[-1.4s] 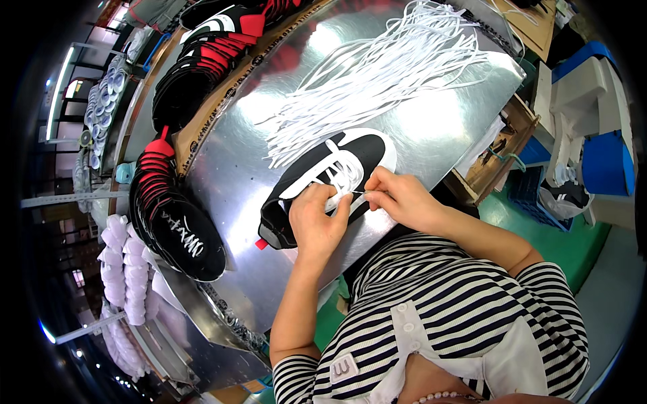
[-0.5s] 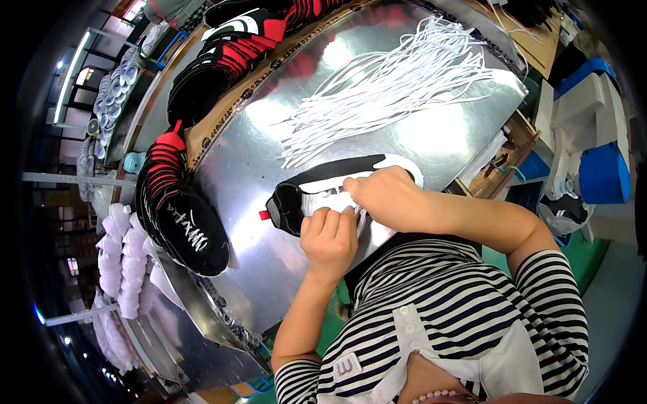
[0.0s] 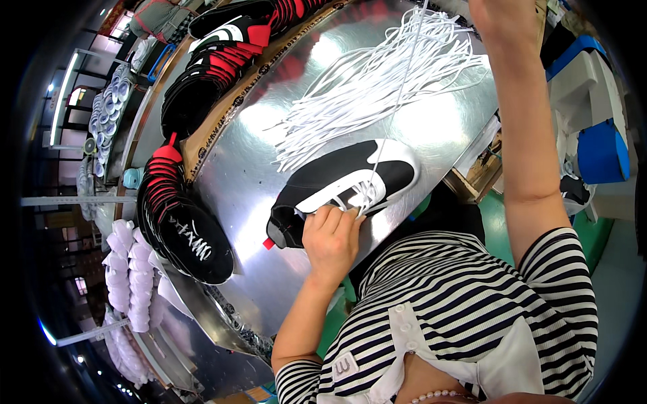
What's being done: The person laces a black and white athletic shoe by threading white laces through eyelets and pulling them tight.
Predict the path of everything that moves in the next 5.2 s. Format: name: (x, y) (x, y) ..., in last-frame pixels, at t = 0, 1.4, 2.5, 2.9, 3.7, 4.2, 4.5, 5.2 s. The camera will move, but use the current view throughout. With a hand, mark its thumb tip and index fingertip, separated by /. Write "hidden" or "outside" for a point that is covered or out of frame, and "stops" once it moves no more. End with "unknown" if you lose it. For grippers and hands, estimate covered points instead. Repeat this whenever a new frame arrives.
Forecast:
black and white shoe upper with red heel: (342, 188) (341, 203) (346, 195) (345, 197) (340, 181) (338, 185) (340, 185) (345, 187)
white shoelace: (368, 189) (360, 209) (361, 195) (348, 201) (351, 183) (346, 181) (347, 179) (357, 182)
small lacing hook tool: hidden hidden (366, 171) (371, 185) (382, 213) (369, 190) (370, 194) hidden
left hand: (361, 221)/(356, 214) (341, 202)/(327, 181) (341, 197)/(318, 174) (343, 203)/(328, 181) (329, 195)/(307, 174) (343, 213)/(331, 204) (348, 209)/(336, 202) (351, 213)/(343, 199)
right hand: outside (363, 191)/(357, 183) (362, 176)/(362, 166) (360, 197)/(348, 194) (369, 221)/(360, 213) (353, 199)/(356, 195) (359, 201)/(363, 190) (376, 203)/(379, 196)

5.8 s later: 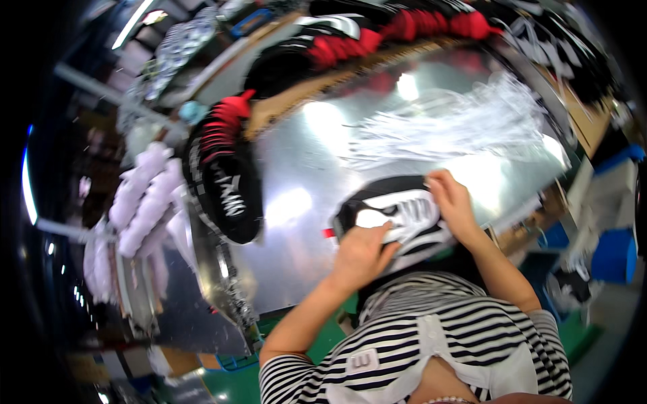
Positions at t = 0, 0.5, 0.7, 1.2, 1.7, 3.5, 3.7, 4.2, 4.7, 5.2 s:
black and white shoe upper with red heel: (396, 219) (376, 224) (263, 217) (205, 191) (225, 189) stops
white shoelace: (414, 211) (396, 207) (318, 205) (217, 202) (226, 196) stops
small lacing hook tool: hidden hidden hidden hidden hidden hidden hidden hidden (445, 213) (432, 201)
stack of black and red shoe uppers: (308, 53) (308, 53) (308, 53) (308, 53) (310, 49) (351, 95) stops
black and white shoe upper with red heel: hidden hidden hidden hidden hidden (266, 195) (333, 240) (381, 219) (392, 219) (387, 218)
white shoelace: hidden hidden hidden hidden hidden hidden hidden (450, 61) (423, 206) (416, 214)
left hand: (396, 247)/(389, 227) (338, 240)/(347, 232) (273, 228)/(267, 211) (228, 153)/(211, 156) (305, 75)/(294, 77) (235, 207)/(257, 189) (263, 250)/(279, 252) (310, 245)/(296, 228) (365, 236)/(357, 226) (393, 194)/(407, 201)
right hand: (431, 183)/(429, 181) (415, 176)/(409, 178) (411, 181)/(404, 184) (438, 185)/(436, 186) (372, 43)/(374, 20) (391, 170)/(391, 160) (374, 173)/(376, 164) (475, 106)/(468, 90) (431, 216)/(427, 218) (414, 204)/(410, 205)

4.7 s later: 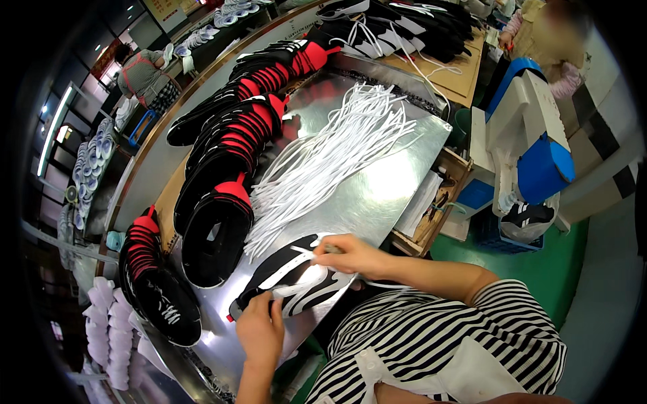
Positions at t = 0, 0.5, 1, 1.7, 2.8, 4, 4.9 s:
small lacing hook tool: (332, 249) (321, 244) (333, 271) hidden (339, 205) (329, 228) (328, 255)
black and white shoe upper with red heel: (293, 277) (294, 276) (292, 282) (296, 285) (292, 257) (293, 271) (297, 261)
white shoelace: (308, 255) (313, 262) (318, 291) (331, 279) (336, 266) (317, 252) (307, 244)
left hand: (278, 301)/(268, 295) (284, 256)/(305, 253) (304, 274)/(312, 267) (320, 275)/(320, 266) (300, 274)/(303, 271) (305, 272)/(299, 263) (310, 252)/(303, 261)
right hand: (318, 259)/(319, 262) (304, 255)/(304, 256) (321, 280)/(324, 282) (330, 272)/(332, 267) (320, 226)/(322, 207) (316, 244)/(311, 238) (331, 259)/(336, 255)

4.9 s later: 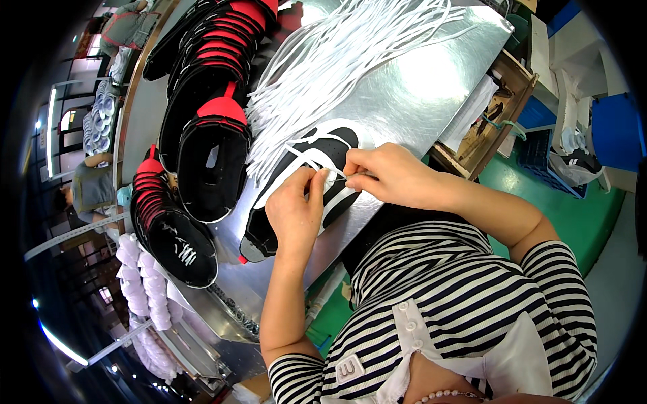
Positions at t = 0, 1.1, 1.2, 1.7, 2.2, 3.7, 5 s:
small lacing hook tool: (346, 178) (377, 129) (371, 140) (385, 139) (385, 138) (344, 141) (318, 152)
black and white shoe upper with red heel: (308, 184) (298, 191) (297, 202) (311, 198) (309, 194) (290, 200) (295, 221)
white shoelace: (318, 164) (348, 204) (347, 211) (352, 205) (321, 203) (305, 187) (248, 252)
left hand: (323, 173)/(315, 183) (307, 219)/(317, 205) (318, 209)/(334, 208) (303, 197)/(304, 196) (277, 206)/(275, 206) (279, 199)/(279, 201) (176, 328)/(173, 327)
right hand: (350, 183)/(356, 177) (352, 156)/(356, 120) (348, 165)/(350, 128) (358, 154)/(365, 132) (357, 152)/(365, 132) (330, 153)/(328, 142) (315, 157)/(318, 153)

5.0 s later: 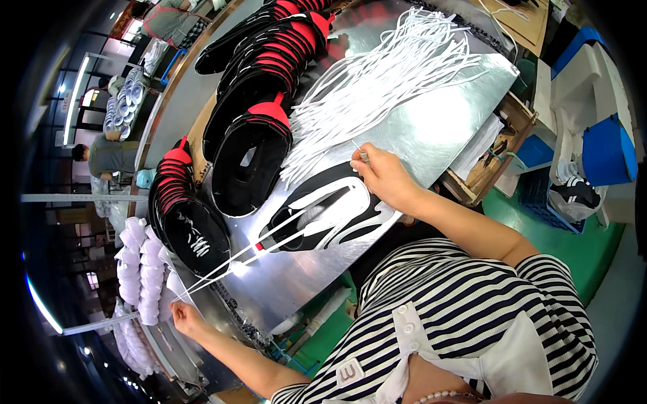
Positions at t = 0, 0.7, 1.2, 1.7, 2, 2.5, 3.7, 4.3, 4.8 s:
small lacing hook tool: (363, 157) (374, 175) (370, 176) (366, 185) hidden hidden (355, 139) (378, 206) hidden
black and white shoe upper with red heel: (332, 209) (334, 200) (339, 199) (345, 194) (345, 192) (347, 203) (345, 196) stops
white shoelace: (268, 242) (369, 198) (369, 206) (375, 210) (379, 208) (386, 217) (339, 187) (362, 189) (355, 185)
left hand: (178, 294)/(175, 292) (349, 186)/(343, 180) (340, 184)/(356, 201) (348, 190)/(348, 190) (354, 195)/(355, 199) (358, 201)/(364, 213) (274, 251)/(260, 244) (353, 208)/(341, 202) (357, 210)/(350, 206)
right hand: (360, 159)/(363, 158) (360, 188)/(360, 186) (357, 189)/(358, 168) (366, 193)/(370, 181) (366, 188)/(370, 179) (363, 185)/(366, 174) (354, 145)/(356, 137) (378, 211)/(381, 201) (364, 199)/(369, 194)

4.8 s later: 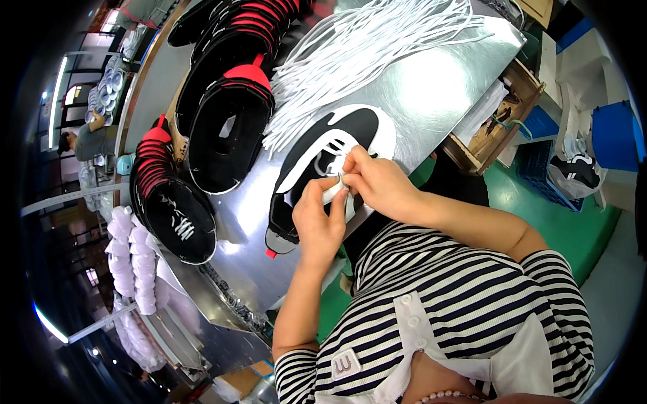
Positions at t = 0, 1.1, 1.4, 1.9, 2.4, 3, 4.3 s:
small lacing hook tool: hidden (352, 173) (353, 116) (371, 102) (353, 182) (370, 173) hidden
black and white shoe upper with red heel: (326, 172) (328, 179) (329, 186) (343, 182) (338, 176) (337, 180) (340, 172)
white shoelace: (337, 162) (338, 190) (358, 180) (374, 176) (362, 172) (349, 188) (372, 167)
left hand: (343, 191)/(334, 187) (347, 206)/(344, 204) (352, 214)/(348, 209) (355, 206)/(347, 198) (356, 202)/(352, 199) (329, 186)/(318, 172) (337, 178)/(314, 156)
right hand: (349, 178)/(353, 171) (352, 188)/(341, 180) (339, 145)/(329, 134) (357, 104)/(350, 95) (361, 188)/(358, 175) (354, 186)/(352, 167) (368, 128)/(364, 119)

